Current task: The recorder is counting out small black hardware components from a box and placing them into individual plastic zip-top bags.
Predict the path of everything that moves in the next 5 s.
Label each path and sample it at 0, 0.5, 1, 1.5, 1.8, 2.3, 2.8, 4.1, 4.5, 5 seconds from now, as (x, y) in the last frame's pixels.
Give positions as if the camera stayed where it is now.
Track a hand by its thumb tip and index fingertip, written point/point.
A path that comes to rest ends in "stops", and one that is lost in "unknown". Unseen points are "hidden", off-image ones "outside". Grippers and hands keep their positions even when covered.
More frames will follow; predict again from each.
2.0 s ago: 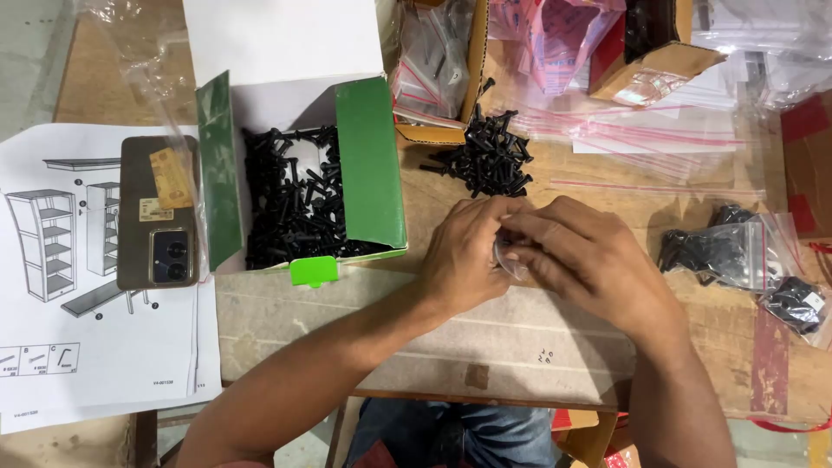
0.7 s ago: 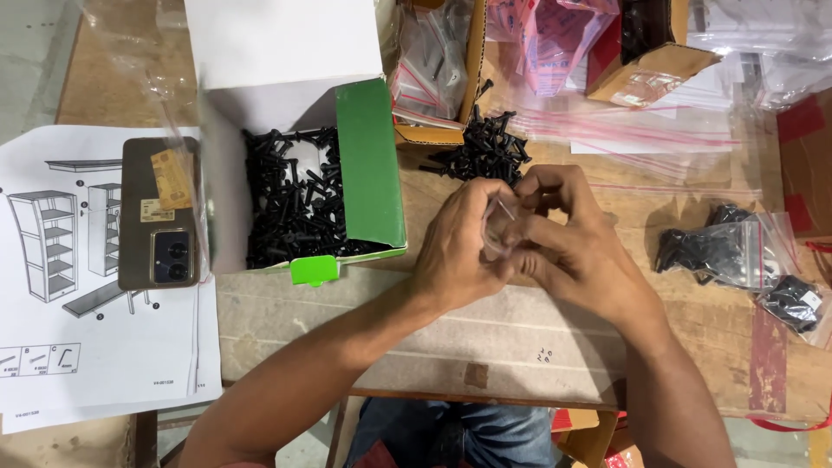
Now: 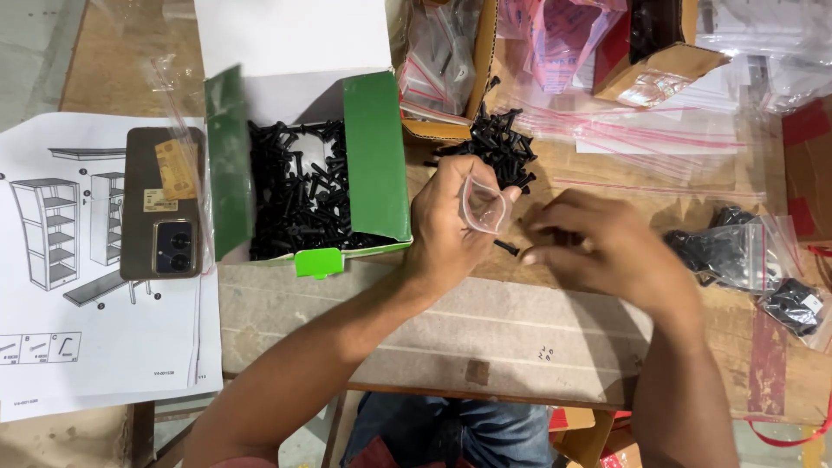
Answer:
small clear zip-top bag: (482, 207) (477, 206) (480, 208) (510, 242) (512, 233) (510, 236) (512, 239) (480, 237) (476, 225) (464, 207)
pinch of black screws: (508, 247) (519, 230) (528, 214) (556, 204) (550, 208) hidden hidden hidden hidden hidden
left hand: (517, 194)/(485, 176) (508, 190)/(478, 177) (512, 198)/(480, 182) (543, 235)/(512, 213) (546, 251)/(516, 211) (532, 249)/(515, 201) (540, 255)/(515, 214) (480, 236)/(498, 228) (474, 206)/(502, 201) (511, 216)/(495, 193)
right hand: (534, 261)/(534, 227) (537, 218)/(538, 200) (542, 226)/(541, 207) (568, 220)/(552, 184) (577, 204)/(562, 185) (523, 272)/(511, 205) (548, 229)/(549, 207) (530, 195)/(518, 174) (532, 201)/(527, 180) (525, 216)/(520, 185)

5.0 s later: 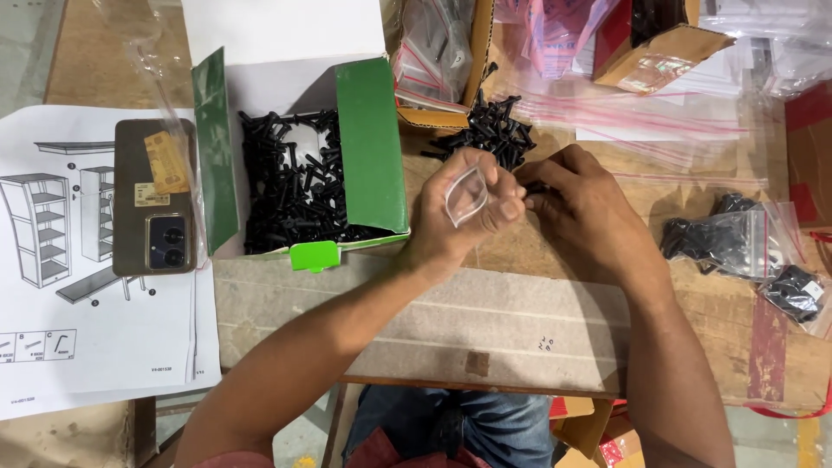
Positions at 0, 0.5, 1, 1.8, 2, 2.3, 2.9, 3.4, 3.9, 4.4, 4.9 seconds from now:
small clear zip-top bag: (467, 198) (507, 236) (512, 240) (483, 214) (489, 219) (487, 218) (486, 221) (494, 224) stops
pinch of black screws: (534, 190) (561, 199) (524, 231) hidden hidden hidden hidden hidden hidden hidden hidden
pinch of black screws: hidden hidden hidden hidden hidden (538, 155) (522, 166) (542, 185) (502, 209) stops
left hand: (515, 207)/(498, 184) (552, 252)/(523, 217) (532, 249)/(521, 212) (527, 210)/(493, 192) (534, 219)/(497, 198) (532, 217)/(498, 195) (530, 220)/(496, 197) (533, 231)/(499, 203) (518, 230)/(500, 202) (520, 233)/(499, 203) (525, 232)/(499, 202)
right hand: (528, 206)/(523, 175) (541, 204)/(539, 187) (528, 251)/(531, 228) (525, 162)/(534, 133) (521, 155)/(524, 134) (544, 165)/(536, 146) (534, 178)/(524, 155) (549, 191)/(560, 174) (511, 232)/(515, 207) stops

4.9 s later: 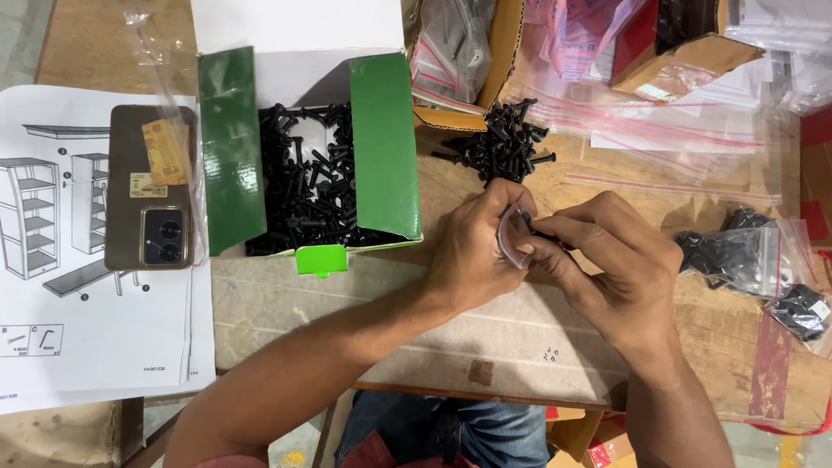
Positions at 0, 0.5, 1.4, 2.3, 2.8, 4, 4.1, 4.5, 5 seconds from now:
small clear zip-top bag: (515, 237) (520, 236) (536, 299) (532, 302) (532, 282) (530, 314) (531, 309) (532, 305) (529, 283)
pinch of black screws: hidden hidden hidden (543, 173) (547, 271) hidden hidden hidden hidden
pinch of black screws: hidden hidden hidden hidden hidden (553, 207) (559, 208) (570, 204) (548, 267)
left hand: (547, 243)/(523, 211) (552, 242)/(529, 213) (568, 340)/(555, 294) (561, 344)/(552, 298) (566, 324)/(553, 264) (555, 358)/(551, 309) (556, 354)/(550, 305) (556, 350)/(549, 300) (561, 327)/(550, 272)
right hand: (533, 248)/(541, 222) (557, 240)/(581, 187) (549, 175)/(544, 151) (530, 173)/(537, 161) (568, 293)/(555, 261) (543, 216)/(555, 188) (545, 224)/(555, 196) (545, 219)/(548, 193) (561, 288)/(546, 265)

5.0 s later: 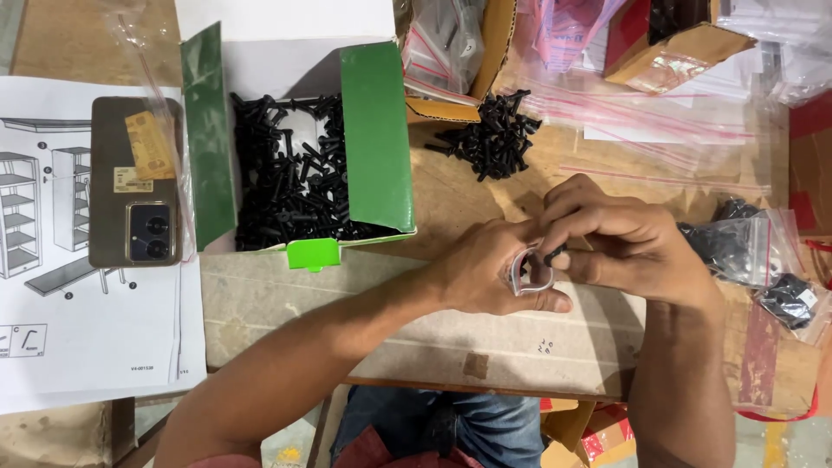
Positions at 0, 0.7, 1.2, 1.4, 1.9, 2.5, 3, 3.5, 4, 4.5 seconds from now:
small clear zip-top bag: (530, 272) (533, 277) (532, 284) (531, 284) (531, 283) (536, 289) (534, 284) (535, 303) stops
pinch of black screws: hidden hidden hidden hidden (530, 172) (548, 210) (568, 193) (529, 221) (538, 226) (555, 227)
left hand: (563, 315)/(551, 260) (562, 320)/(552, 271) (561, 328)/(547, 280) (561, 329)/(546, 279) (562, 329)/(549, 279) (564, 334)/(554, 283) (562, 326)/(551, 278) (546, 338)/(554, 288) (518, 311)/(547, 294) (519, 316)/(549, 290)
right hand: (565, 275)/(550, 252) (568, 296)/(543, 262) (512, 182)/(527, 139) (520, 175)/(529, 146) (545, 179)/(543, 154) (569, 216)/(544, 194) (553, 206)/(549, 182) (547, 222)/(529, 206) (551, 229)/(532, 207) (559, 245)/(548, 219)

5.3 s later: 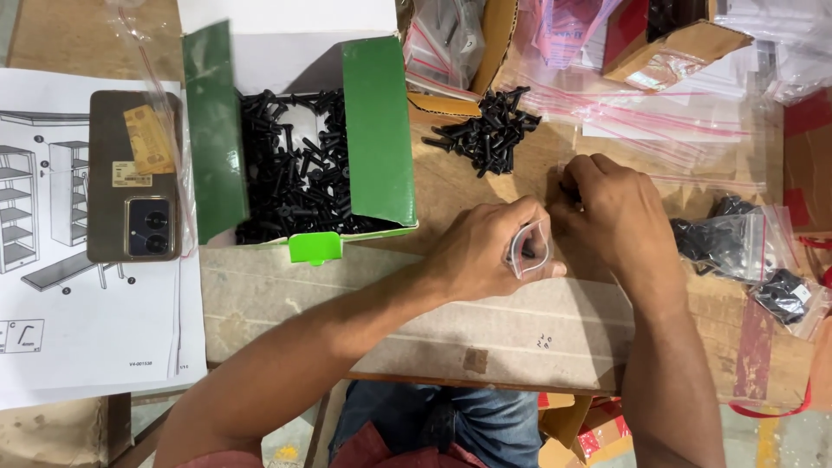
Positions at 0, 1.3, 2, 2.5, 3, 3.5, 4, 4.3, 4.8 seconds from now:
small clear zip-top bag: (528, 251) (536, 287) (535, 288) (530, 262) (531, 267) (537, 283) (540, 294) (540, 294) (537, 267)
pinch of black screws: hidden hidden (531, 151) (570, 198) (539, 264) hidden hidden hidden hidden
pinch of black screws: hidden hidden hidden hidden hidden hidden (528, 170) (534, 153) (569, 250)
left hand: (562, 274)/(535, 242) (557, 313)/(548, 273) (556, 315)/(547, 275) (564, 296)/(544, 257) (559, 295)/(568, 237) (562, 317)/(552, 275) (556, 322)/(553, 283) (556, 324)/(553, 284) (566, 306)/(545, 262)
right hand: (557, 198)/(573, 179) (494, 178)/(522, 146) (535, 163)/(539, 147) (586, 210)/(585, 192) (553, 288)/(548, 252) (538, 184)/(545, 151) (514, 179)/(519, 156) (536, 162)/(537, 148) (589, 248)/(573, 234)

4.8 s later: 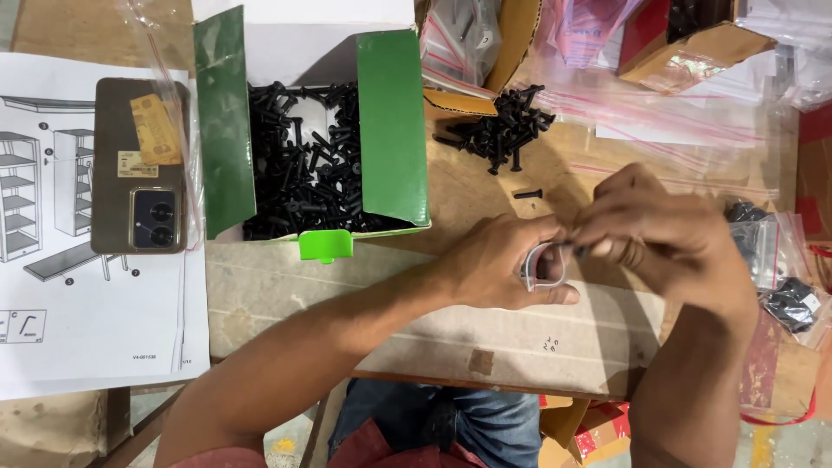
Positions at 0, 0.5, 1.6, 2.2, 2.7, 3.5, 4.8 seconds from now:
small clear zip-top bag: (543, 265) (543, 267) (545, 322) (549, 316) (544, 261) (547, 278) (546, 270)
pinch of black screws: (578, 250) (550, 264) hidden hidden hidden hidden hidden
black screw: (528, 195) (528, 195) (528, 195) (549, 193) (576, 233) hidden hidden
black screw: hidden hidden (532, 158) (532, 158) (532, 158) (532, 158) (578, 243)
left hand: (573, 305)/(552, 261) (573, 307)/(561, 250) (537, 329)/(564, 306) (552, 341)/(571, 303) (578, 302)/(560, 254) (578, 320)/(560, 281) (576, 313)/(562, 273)
right hand: (599, 248)/(584, 233) (605, 272)/(559, 251) (550, 190)/(552, 175) (558, 213)/(545, 192) (589, 242)/(575, 218) (566, 182)/(556, 155) (602, 249)/(594, 237)

